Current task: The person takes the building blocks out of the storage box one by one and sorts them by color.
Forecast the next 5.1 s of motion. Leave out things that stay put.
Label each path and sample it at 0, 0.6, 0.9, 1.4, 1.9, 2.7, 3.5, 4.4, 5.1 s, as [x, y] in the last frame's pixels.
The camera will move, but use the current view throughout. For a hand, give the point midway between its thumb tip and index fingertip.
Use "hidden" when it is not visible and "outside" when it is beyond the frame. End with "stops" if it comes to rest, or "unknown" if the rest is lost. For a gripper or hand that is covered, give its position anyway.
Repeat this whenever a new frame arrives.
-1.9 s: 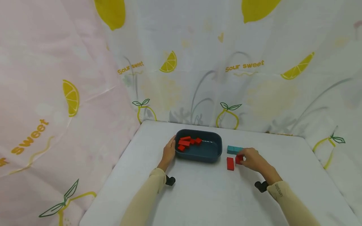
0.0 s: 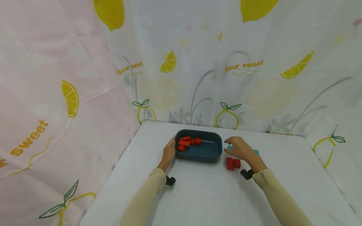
red cube block: [199, 141] [199, 141] [199, 141] [199, 141] [198, 140] [199, 131] [234, 139] [244, 161] [243, 163]
right hand: [222, 147] [203, 133] [199, 131] [195, 138] [196, 145] [197, 134] [231, 140] [240, 163] [239, 165]

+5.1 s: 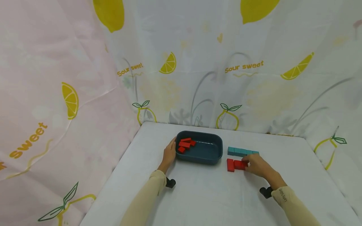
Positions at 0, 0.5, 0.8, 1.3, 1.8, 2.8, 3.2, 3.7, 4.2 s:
long red arch block: [184, 144] [184, 144] [184, 144] [184, 144] [184, 144] [184, 145] [184, 144] [193, 137] [214, 137]
right hand: [240, 166] [238, 162] [228, 150] [201, 138] [185, 141] [184, 148] [185, 147] [192, 140] [214, 138]

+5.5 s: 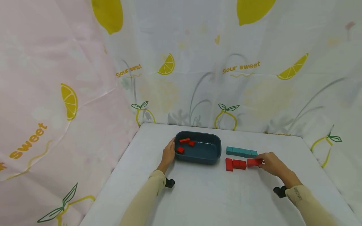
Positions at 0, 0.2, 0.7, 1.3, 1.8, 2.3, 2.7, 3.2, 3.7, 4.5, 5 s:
right hand: [255, 164] [254, 165] [253, 166] [250, 165] [229, 141] [205, 134] [194, 138] [190, 144] [188, 146] stops

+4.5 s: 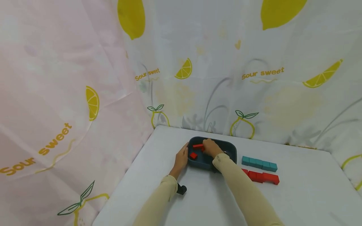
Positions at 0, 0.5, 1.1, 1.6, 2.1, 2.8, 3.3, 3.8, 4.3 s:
red cube block: [203, 149] [203, 148] [211, 143] [230, 150] [240, 169] [246, 187] [245, 189] stops
right hand: [201, 151] [201, 150] [207, 146] [226, 152] [235, 171] [240, 188] [240, 191] [238, 189] [224, 165]

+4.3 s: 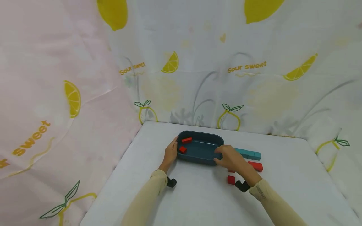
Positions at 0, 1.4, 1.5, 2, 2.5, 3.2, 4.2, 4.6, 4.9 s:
flat red rectangular block: [187, 139] [187, 139] [187, 139] [185, 141] [186, 142] [192, 136] [226, 149] [235, 163] [241, 170]
right hand: [212, 157] [181, 137] [181, 138] [182, 144] [184, 143] [190, 136] [224, 151] [234, 164] [239, 172]

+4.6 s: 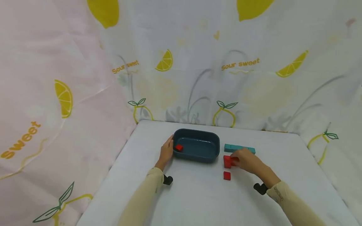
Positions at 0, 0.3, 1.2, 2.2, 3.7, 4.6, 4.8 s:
flat red rectangular block: [230, 159] [235, 166] [238, 171] [239, 177] [234, 177] stops
right hand: [229, 161] [233, 169] [236, 175] [235, 180] [228, 176] [182, 144] [177, 145]

